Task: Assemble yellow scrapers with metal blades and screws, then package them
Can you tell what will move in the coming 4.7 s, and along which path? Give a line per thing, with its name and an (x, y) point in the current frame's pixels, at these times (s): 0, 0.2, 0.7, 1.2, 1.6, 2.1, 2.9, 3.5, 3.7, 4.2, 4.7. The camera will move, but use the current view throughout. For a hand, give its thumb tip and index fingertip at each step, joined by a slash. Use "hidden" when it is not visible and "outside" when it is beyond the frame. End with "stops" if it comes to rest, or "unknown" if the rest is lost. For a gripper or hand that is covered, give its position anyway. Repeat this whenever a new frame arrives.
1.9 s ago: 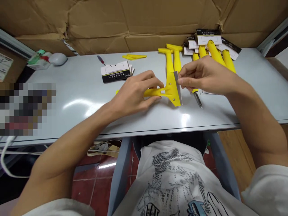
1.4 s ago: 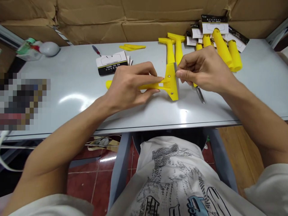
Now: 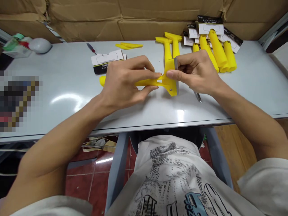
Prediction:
yellow scraper with metal blade: (151, 82) (147, 79) (148, 80) (149, 83) (149, 82) (148, 79) (123, 50) (119, 51) (121, 49) (108, 43) (111, 49)
left hand: (160, 84)/(161, 81) (157, 83)/(157, 77) (158, 86)/(157, 78) (157, 87)/(159, 81) (154, 85)/(159, 78) (160, 82)/(158, 77) (134, 52)/(132, 45) (137, 50)/(132, 48) (140, 54)/(134, 50) (130, 44)/(122, 41) (131, 48)/(124, 49)
right hand: (155, 73)/(179, 80) (167, 63)/(176, 64) (166, 68)/(173, 66) (168, 71)/(163, 77) (163, 72)/(166, 76) (159, 82)/(170, 66) (153, 80)/(142, 79) (149, 74)/(146, 82) (151, 72)/(148, 80) (151, 74)/(147, 78) (153, 69)/(150, 74)

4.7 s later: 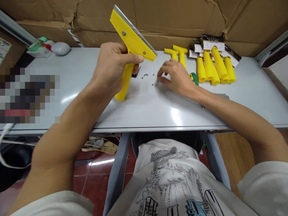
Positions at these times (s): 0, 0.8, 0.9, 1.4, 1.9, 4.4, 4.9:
yellow scraper with metal blade: (130, 58) (149, 69) (149, 69) (150, 68) (155, 70) (157, 86) (153, 84)
small metal screw: (158, 80) (164, 75) (164, 75) (164, 75) hidden hidden hidden
left hand: (148, 59)/(141, 59) (169, 83)/(162, 80) (169, 82)/(163, 79) (172, 80)/(160, 78) (168, 82)/(161, 81) (173, 92)/(166, 97) (171, 89)/(166, 92)
right hand: (161, 76)/(158, 80) (165, 71)/(163, 75) (165, 71)/(163, 75) (159, 72)/(165, 75) (159, 78)/(170, 67) unknown

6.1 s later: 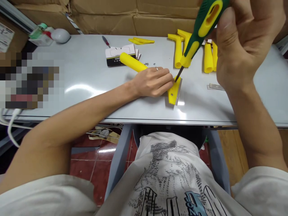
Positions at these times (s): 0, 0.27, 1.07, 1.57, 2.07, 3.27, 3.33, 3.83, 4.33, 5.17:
yellow scraper with metal blade: (154, 74) (154, 75) (157, 82) (164, 88) (161, 90) (161, 90) (161, 90) (161, 87) (159, 85) (160, 82)
green and yellow screwdriver: (201, 31) (201, 32) (224, 13) (215, 15) (219, 29) (213, 35) (211, 37) (202, 43) stops
left hand: (169, 82)/(165, 86) (169, 81)/(166, 87) (170, 82)/(170, 88) (172, 96)/(173, 84) (158, 74)/(162, 69) (158, 57)/(154, 62) (160, 62)/(158, 65) (164, 90)/(171, 91) (166, 90)/(171, 91) (168, 87)/(169, 83)
right hand: (240, 2)/outside (244, 8)/outside (224, 27)/outside (214, 39)/outside (216, 50)/outside (209, 54)/outside (206, 54)/outside (202, 57)/(212, 9) (205, 55)/(216, 6) (197, 72)/(217, 6)

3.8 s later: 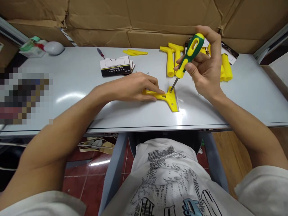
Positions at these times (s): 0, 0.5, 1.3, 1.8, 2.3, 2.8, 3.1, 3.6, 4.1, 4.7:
yellow scraper with metal blade: (155, 95) (153, 93) (154, 90) (165, 104) (160, 101) (156, 90) stops
green and yellow screwdriver: (189, 56) (189, 57) (189, 56) (190, 54) (191, 56) (194, 52) (192, 54) (190, 55) (186, 56) (190, 57)
left hand: (158, 97)/(164, 98) (160, 97)/(165, 98) (162, 95)/(163, 91) (168, 111)/(173, 112) (161, 109)/(173, 102) (154, 91)/(160, 92) (156, 89)/(161, 91) (155, 89)/(163, 91) (160, 89)/(164, 91) (161, 90)/(164, 91)
right hand: (189, 68)/(195, 30) (191, 68)/(197, 29) (187, 81)/(199, 26) (183, 75)/(199, 28) (179, 74)/(200, 30) (185, 72)/(204, 21) (184, 80)/(197, 26) (186, 79)/(193, 26) (185, 78)/(193, 32) (186, 71)/(195, 13)

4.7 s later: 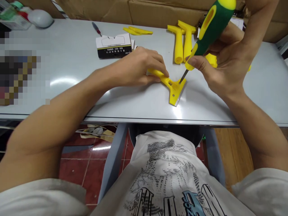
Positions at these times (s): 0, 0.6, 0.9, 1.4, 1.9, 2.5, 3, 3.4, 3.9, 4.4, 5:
yellow scraper with metal blade: (162, 78) (165, 88) (162, 82) (161, 80) (162, 80) (166, 90) (165, 88) (165, 87) (165, 90) (163, 87) (142, 54)
green and yellow screwdriver: (208, 35) (215, 30) (212, 30) (207, 32) (207, 31) (212, 31) (206, 35) (207, 36) (211, 33) (234, 21) (194, 70)
left hand: (167, 78)/(169, 81) (167, 89)/(173, 91) (164, 83)/(169, 84) (166, 80)/(170, 83) (164, 79)/(169, 83) (170, 88)/(169, 89) (170, 89)/(172, 88) (170, 87)/(170, 86) (171, 92)/(178, 86) (169, 88)/(175, 82) (175, 47)/(163, 56)
right hand: (202, 53)/outside (202, 46)/outside (209, 62)/outside (202, 77)/outside (206, 65)/outside (204, 54)/outside (195, 63)/outside (194, 55)/(202, 15) (195, 53)/(203, 21) (221, 23)/outside (190, 68)/(196, 51)

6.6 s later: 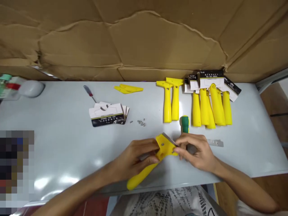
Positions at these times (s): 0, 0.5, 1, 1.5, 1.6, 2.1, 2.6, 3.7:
yellow scraper with metal blade: (154, 160) (170, 133) (185, 109) (179, 116) (180, 115) (180, 115) (192, 109) (194, 118)
black and white packaging card: (107, 115) (107, 115) (115, 109) (114, 116) (115, 117) (121, 127) (126, 125) (137, 119)
left hand: (161, 161)/(162, 157) (113, 129)/(109, 99) (115, 114)/(117, 97) (117, 121)/(115, 99) (116, 121)/(118, 102) (130, 124)/(119, 113) (126, 123)/(122, 112) (126, 124)/(129, 105)

